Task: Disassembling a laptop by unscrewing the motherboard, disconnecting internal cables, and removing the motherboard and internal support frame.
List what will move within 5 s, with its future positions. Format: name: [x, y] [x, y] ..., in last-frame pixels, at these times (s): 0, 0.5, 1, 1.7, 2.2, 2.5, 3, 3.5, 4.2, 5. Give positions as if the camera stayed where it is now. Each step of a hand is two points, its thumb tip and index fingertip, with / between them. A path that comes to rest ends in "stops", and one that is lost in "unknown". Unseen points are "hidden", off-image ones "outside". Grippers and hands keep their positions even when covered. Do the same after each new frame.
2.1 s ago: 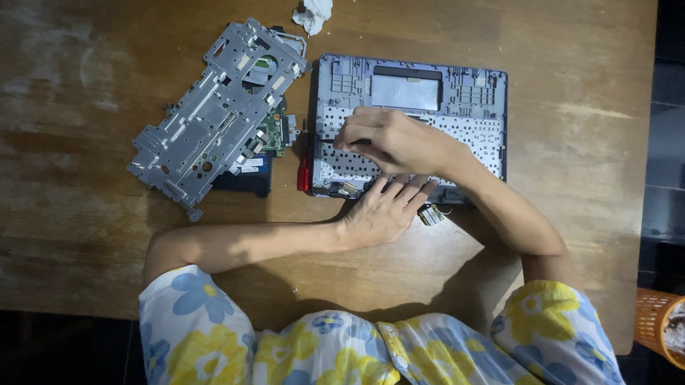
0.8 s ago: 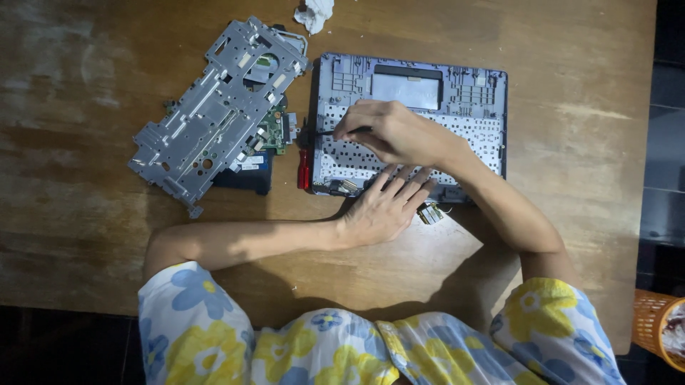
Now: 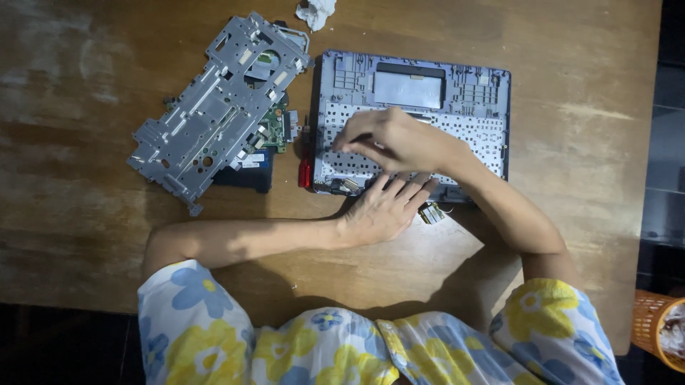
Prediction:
small thin black brush: [348, 143] [348, 154] [346, 157] [348, 160] [350, 161] [349, 158] [342, 154] [346, 155] [340, 147] [340, 151]
left hand: [416, 207]/[433, 184] [414, 205]/[434, 182] [418, 207]/[433, 185] [416, 206]/[434, 184] [414, 207]/[430, 188] [415, 207]/[433, 185] [414, 207]/[432, 186] [416, 205]/[435, 181] [412, 211]/[421, 197] [413, 212]/[421, 198]
right hand: [343, 151]/[346, 157] [340, 162]/[345, 167] [340, 169]/[344, 173] [339, 176]/[342, 178] [342, 175]/[341, 176] [341, 172]/[342, 172] [334, 166]/[341, 173] [332, 167]/[344, 171] [325, 159]/[334, 169] [327, 164]/[337, 169]

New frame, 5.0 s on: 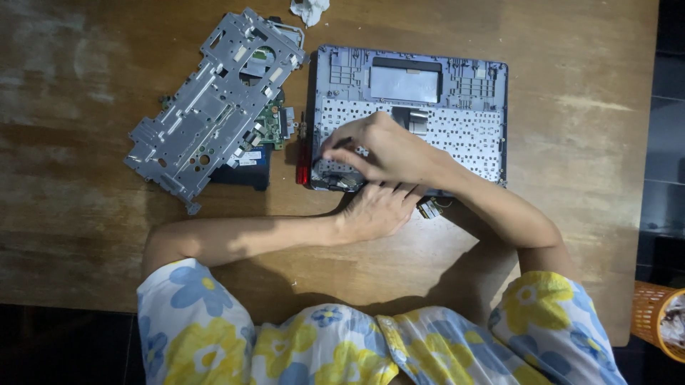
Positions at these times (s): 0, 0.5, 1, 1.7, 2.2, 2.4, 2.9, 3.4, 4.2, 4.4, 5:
small thin black brush: [336, 148] [337, 135] [338, 136] [340, 124] [340, 110] [336, 111] [333, 101] [335, 110] [344, 104] [345, 100] [348, 92]
left hand: [411, 208]/[419, 194] [414, 204]/[429, 183] [411, 204]/[426, 182] [414, 203]/[433, 178] stops
right hand: [323, 161]/[333, 165] [330, 147]/[335, 149] [334, 147]/[337, 151] [334, 127]/[335, 129] [336, 116]/[336, 118] [329, 115]/[329, 119] [326, 106]/[328, 109] [329, 116]/[329, 119] [342, 109]/[338, 113] [340, 106]/[338, 108] [344, 95]/[339, 100]

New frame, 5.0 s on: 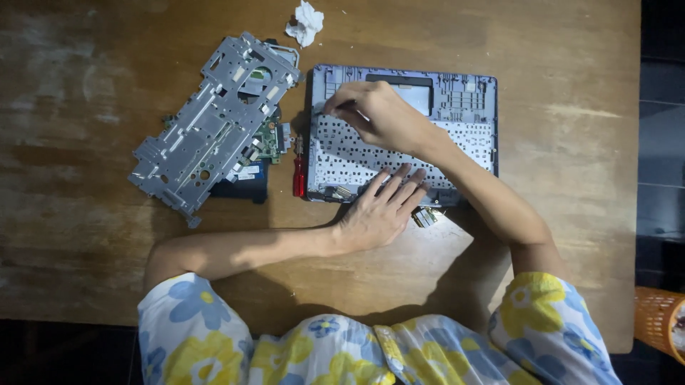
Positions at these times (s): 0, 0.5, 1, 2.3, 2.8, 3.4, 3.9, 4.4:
small thin black brush: [338, 107] [336, 107] [335, 98] [336, 101] [336, 101] [338, 83] [340, 79] [339, 76]
right hand: [335, 110]/[330, 115] [330, 112]/[324, 117] [331, 102]/[325, 103] [329, 101]/[327, 107] [328, 101]/[329, 107] [332, 85]/[329, 85] [334, 82]/[330, 80] [335, 79]/[331, 77]

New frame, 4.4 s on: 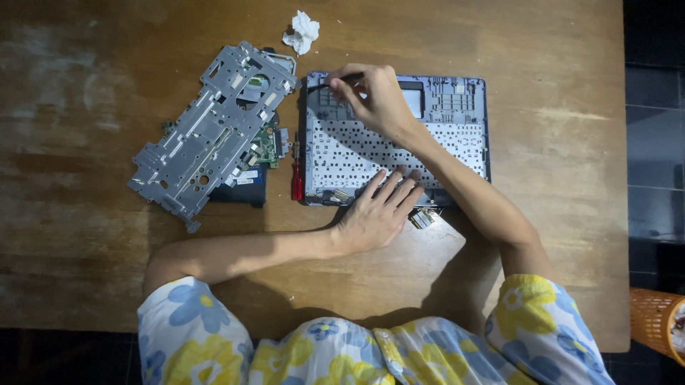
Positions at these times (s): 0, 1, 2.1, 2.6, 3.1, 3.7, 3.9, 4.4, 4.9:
small thin black brush: [336, 82] [342, 77] [329, 62] [329, 64] [329, 79] [332, 59] [332, 76] [327, 86] [324, 84]
right hand: [332, 85]/[328, 83] [335, 78]/[329, 79] [325, 63]/[321, 61] [324, 62]/[323, 63] [321, 87]/[319, 93] [335, 66]/[324, 68] [324, 82]/[326, 86] [318, 93]/[331, 106] [318, 94]/[332, 103]

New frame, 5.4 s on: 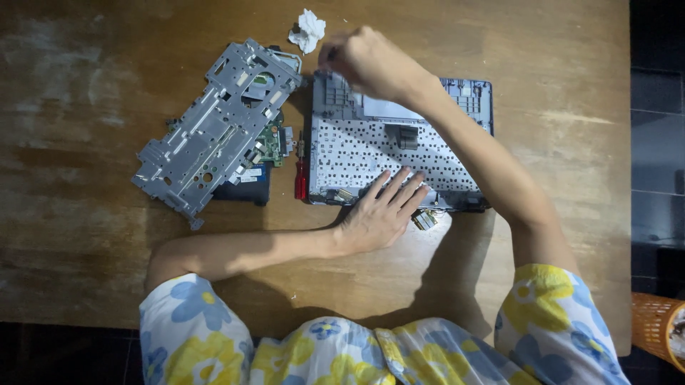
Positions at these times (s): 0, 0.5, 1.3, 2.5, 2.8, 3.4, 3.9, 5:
small thin black brush: [330, 58] [330, 54] [329, 54] [332, 54] [336, 53] [343, 52] [342, 52] [341, 96]
right hand: [326, 57]/[330, 70] [337, 60]/[333, 72] [333, 51]/[347, 68] [343, 56]/[338, 66] [354, 53]/[350, 68] [356, 57]/[353, 69] [354, 58]/[350, 67] [352, 117]/[344, 114]

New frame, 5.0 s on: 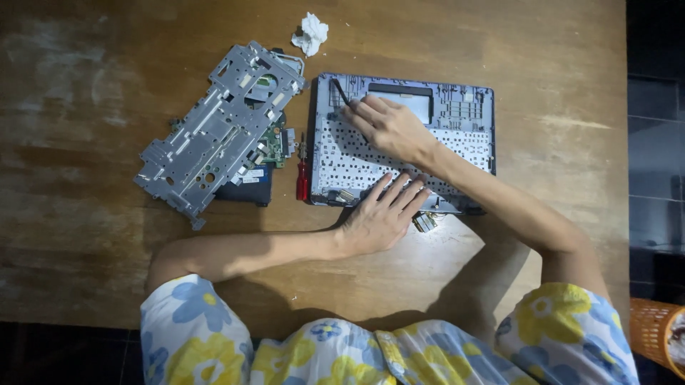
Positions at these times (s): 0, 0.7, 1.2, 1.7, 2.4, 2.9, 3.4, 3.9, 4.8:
small thin black brush: [345, 98] [342, 90] [361, 71] [353, 64] [347, 67] [346, 72] [345, 68] [346, 74] [356, 75]
right hand: [355, 119]/[347, 117] [351, 111]/[343, 111] [362, 68]/[355, 75] [350, 66]/[355, 75] [360, 80]/[348, 75] [344, 73]/[338, 78] [351, 77]/[350, 82] [346, 77]/[351, 89] [352, 78]/[357, 89]

